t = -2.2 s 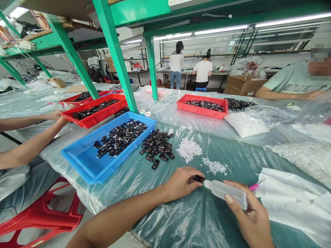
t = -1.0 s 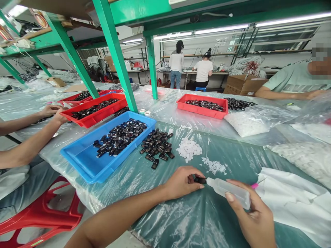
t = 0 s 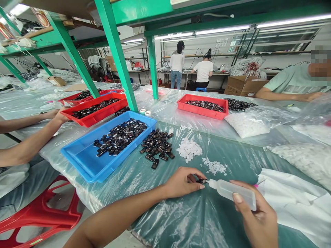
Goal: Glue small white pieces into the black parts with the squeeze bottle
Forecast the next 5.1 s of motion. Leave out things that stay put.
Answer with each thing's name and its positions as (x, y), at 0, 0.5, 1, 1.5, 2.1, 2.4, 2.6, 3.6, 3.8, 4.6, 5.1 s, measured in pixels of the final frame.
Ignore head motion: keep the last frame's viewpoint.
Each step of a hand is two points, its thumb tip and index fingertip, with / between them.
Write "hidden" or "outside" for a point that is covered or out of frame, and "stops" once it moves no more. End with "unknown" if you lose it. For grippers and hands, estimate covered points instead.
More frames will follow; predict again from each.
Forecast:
left hand: (208, 188)/(209, 182) (207, 190)/(208, 182) (207, 191)/(208, 182) (207, 190)/(211, 184) (206, 191)/(210, 186) (207, 190)/(210, 183) (208, 192)/(211, 184) stops
right hand: (234, 193)/(233, 186) (228, 195)/(231, 188) (227, 194)/(228, 186) (233, 193)/(232, 186) (226, 197)/(227, 189) (229, 196)/(231, 189) (230, 195)/(231, 189) (237, 188)/(230, 183) (245, 185)/(230, 182) (230, 194)/(230, 186) (236, 192)/(231, 185)

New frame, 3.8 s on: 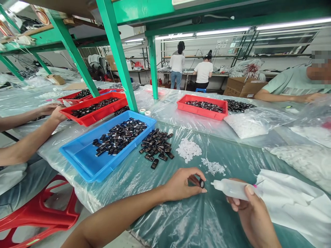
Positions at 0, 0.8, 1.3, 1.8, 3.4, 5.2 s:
translucent squeeze bottle: (235, 189) (232, 195) (234, 194) (235, 190) (236, 193) (233, 183)
small black plastic part: (201, 183) (200, 183) (200, 182) (200, 183) (199, 182) (203, 196)
pink-handled pick tool: (255, 185) (255, 185) (255, 185) (255, 185) (255, 185) (320, 216)
left hand: (208, 193)/(207, 183) (209, 195)/(205, 184) (208, 194)/(208, 183) (201, 187)/(208, 184) (209, 193)/(201, 182) (212, 209)/(215, 204)
right hand: (244, 185)/(229, 182) (229, 194)/(229, 187) (235, 192)/(230, 185) (243, 186)/(230, 182) (237, 190)/(231, 183) (284, 205)/(294, 202)

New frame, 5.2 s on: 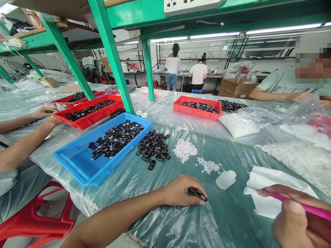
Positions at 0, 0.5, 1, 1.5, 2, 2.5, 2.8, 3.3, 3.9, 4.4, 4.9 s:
small black plastic part: (199, 194) (198, 193) (198, 191) (199, 192) (198, 190) (198, 191) (199, 197) (199, 201) (200, 180) (196, 179) (195, 177)
pink-handled pick tool: (297, 204) (240, 209) (237, 217) (229, 225) (245, 217) (239, 174) stops
small white piece: hidden hidden hidden hidden hidden hidden hidden (182, 156) (203, 171) (200, 174) (199, 172)
left hand: (207, 206)/(210, 201) (206, 203)/(210, 198) (206, 202)/(209, 196) (202, 198)/(208, 195) (205, 200)/(208, 195) (206, 202)/(208, 196) (205, 207)/(208, 203) (204, 214)/(209, 207) (203, 188)/(202, 189) (200, 185)/(201, 185) (199, 180)/(200, 183)
right hand: (270, 197)/(279, 194) (232, 209)/(233, 206) (229, 216)/(227, 211) (226, 225)/(222, 217) (238, 217)/(236, 212) unknown

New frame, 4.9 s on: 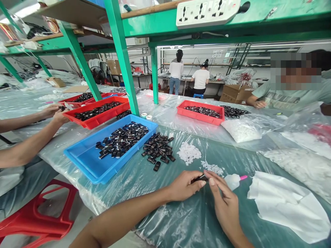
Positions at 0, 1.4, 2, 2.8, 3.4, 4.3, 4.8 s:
small black plastic part: (201, 178) (202, 178) (203, 178) (203, 181) (200, 165) hidden hidden
left hand: (207, 181)/(207, 185) (208, 182)/(208, 189) (208, 181)/(206, 191) (205, 175)/(208, 188) (205, 170)/(203, 169) (248, 223)/(255, 200) (209, 157)/(210, 143)
right hand: (210, 182)/(205, 172) (211, 180)/(210, 171) (211, 183)/(209, 173) (210, 182)/(209, 173) (208, 181)/(210, 169) (222, 194)/(214, 185) (223, 201)/(215, 194)

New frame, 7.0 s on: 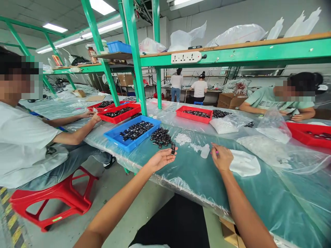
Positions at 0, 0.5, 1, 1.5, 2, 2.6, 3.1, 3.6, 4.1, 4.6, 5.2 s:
small black plastic part: (173, 149) (183, 142) (187, 142) (185, 144) (185, 145) (191, 145) (191, 146) (190, 147) stops
left hand: (172, 152)/(176, 149) (181, 141)/(186, 143) (187, 141)/(190, 143) (185, 140)/(189, 143) (187, 143)/(188, 144) (193, 146)/(194, 146) (192, 147)/(195, 146) (192, 148)/(196, 146) (192, 149)/(196, 148) (192, 150)/(195, 148) (193, 152)/(193, 150)
right hand: (210, 148)/(212, 144) (214, 148)/(211, 145) (211, 146)/(211, 144) (215, 140)/(215, 139) (210, 147)/(211, 147) (202, 150)/(205, 148) (211, 146)/(207, 147) (206, 148)/(206, 150) (201, 150)/(205, 150) (202, 147)/(204, 148) (201, 151)/(204, 150)

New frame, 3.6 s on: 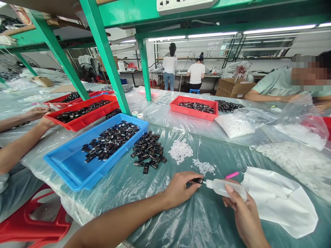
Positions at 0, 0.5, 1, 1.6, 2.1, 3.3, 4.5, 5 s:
translucent squeeze bottle: (228, 189) (225, 193) (226, 193) (225, 195) stops
left hand: (201, 184)/(207, 177) (200, 186)/(206, 180) (201, 187)/(206, 181) (202, 190)/(202, 185) (200, 190)/(199, 185) (201, 186)/(205, 181) stops
right hand: (226, 185)/(223, 183) (220, 192)/(223, 185) (222, 189)/(224, 185) (220, 194)/(223, 188) stops

